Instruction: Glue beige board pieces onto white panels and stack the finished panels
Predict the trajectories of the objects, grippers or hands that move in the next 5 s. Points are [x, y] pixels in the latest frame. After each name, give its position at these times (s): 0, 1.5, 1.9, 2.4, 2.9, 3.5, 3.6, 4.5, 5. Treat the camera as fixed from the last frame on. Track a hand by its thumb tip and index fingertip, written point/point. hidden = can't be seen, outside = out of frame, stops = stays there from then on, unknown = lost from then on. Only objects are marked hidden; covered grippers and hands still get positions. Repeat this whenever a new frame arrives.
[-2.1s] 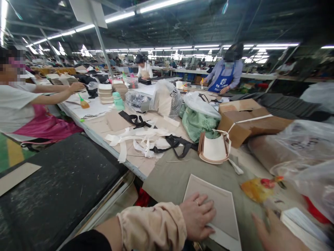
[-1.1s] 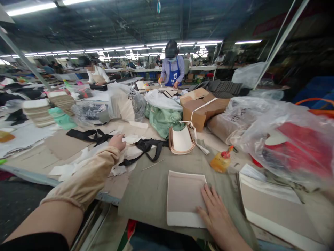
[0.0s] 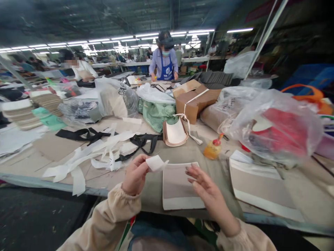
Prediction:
white reinforcing strip: [156, 163] [182, 168] stops
left hand: [152, 161]/[149, 161] [169, 169]/[166, 172] [168, 169]/[165, 167] [168, 178]/[171, 173] [167, 181]/[172, 175] [167, 180]/[171, 175] stops
right hand: [194, 183]/[192, 167] [196, 167]/[196, 157] [195, 167]/[197, 156] [194, 167]/[198, 157] [192, 171]/[190, 166] [189, 179]/[184, 173] [190, 178]/[186, 172] [193, 178]/[191, 170] [193, 178]/[191, 170]

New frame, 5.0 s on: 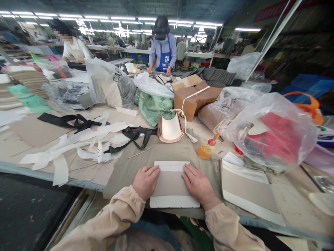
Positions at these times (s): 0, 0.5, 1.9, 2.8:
white panel with beige board attached: [173, 183] [173, 183] [181, 187] [236, 192]
white reinforcing strip: [172, 167] [172, 167] [180, 166] [237, 170]
left hand: [157, 176]/[161, 170] [157, 176]/[160, 170] [166, 169]/[167, 165] [195, 179]/[189, 169]
right hand: [185, 176]/[183, 168] [183, 175]/[183, 165] [205, 168]/[200, 164] [261, 180]/[255, 174]

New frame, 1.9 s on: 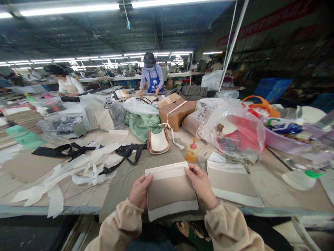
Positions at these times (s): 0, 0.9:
white panel with beige board attached: [171, 190] [220, 186]
white reinforcing strip: [167, 172] [214, 166]
left hand: [155, 176]/[157, 173] [179, 179]/[177, 173]
right hand: [186, 168]/[184, 166] [231, 169]/[228, 166]

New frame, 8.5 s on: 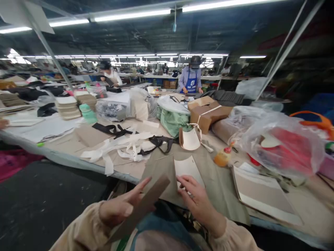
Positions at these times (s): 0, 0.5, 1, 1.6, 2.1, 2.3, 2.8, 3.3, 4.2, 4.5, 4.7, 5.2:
beige board piece: [142, 208] [195, 160] [184, 164] [191, 170] [195, 171] [197, 170] [185, 163] [193, 170] [195, 172] [194, 172] stops
left hand: [138, 208]/[152, 180] [178, 167]/[190, 172] [181, 179]/[181, 176] [175, 168]/[174, 171] [179, 169]/[178, 172] [180, 169]/[178, 178] [184, 182]/[184, 181] [179, 174]/[178, 181] [180, 172]/[178, 177] [180, 171]/[177, 176] [179, 171]/[176, 176] [178, 173]/[175, 177]
right hand: [182, 189]/[176, 177] [224, 171]/[222, 177] [201, 166]/[202, 172] [209, 178]/[207, 183] [211, 180]/[211, 185] [215, 178]/[215, 183] [210, 169]/[210, 176] [211, 178]/[208, 179] [213, 177]/[211, 176] [212, 177]/[210, 176] [211, 177]/[210, 175] [210, 177]/[209, 174]

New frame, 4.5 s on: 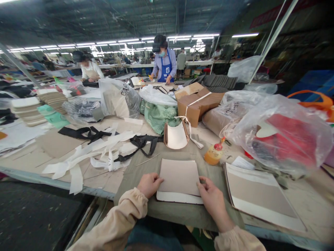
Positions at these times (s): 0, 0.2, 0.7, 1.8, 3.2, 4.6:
left hand: [162, 179]/[159, 185] [161, 178]/[158, 185] [161, 181]/[157, 186] [162, 178]/[159, 183] [162, 178]/[158, 183] [163, 179]/[164, 169]
right hand: [199, 182]/[198, 179] [198, 182]/[198, 178] [198, 182]/[197, 176] [197, 179]/[196, 178] [196, 178]/[196, 179] [197, 179]/[188, 170]

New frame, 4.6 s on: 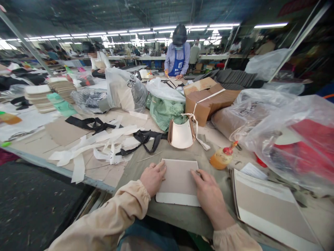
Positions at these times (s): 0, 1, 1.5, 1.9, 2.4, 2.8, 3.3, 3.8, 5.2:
white panel: [178, 182] [178, 182] [174, 186] [172, 207] [172, 218] [173, 186] stops
beige board piece: [179, 177] [175, 176] [175, 180] [172, 199] [173, 207] [174, 181] stops
amber glue bottle with red nozzle: [221, 158] [221, 158] [221, 158] [221, 158] [221, 158] [221, 158] [221, 158] [221, 158] [212, 158]
left hand: [163, 178]/[166, 168] [162, 178]/[167, 166] [161, 176]/[155, 157] [153, 180]/[158, 177] [155, 183]/[160, 182] [161, 167]/[161, 169] [168, 186]/[170, 178] [170, 197]/[176, 183] [170, 204]/[176, 192]
right hand: [200, 183]/[192, 172] [183, 177]/[192, 165] [192, 172]/[199, 163] [199, 190]/[194, 179] [198, 193]/[191, 184] [191, 174]/[196, 167] [187, 177]/[184, 168] [162, 181]/[166, 167] [204, 164]/[216, 155]

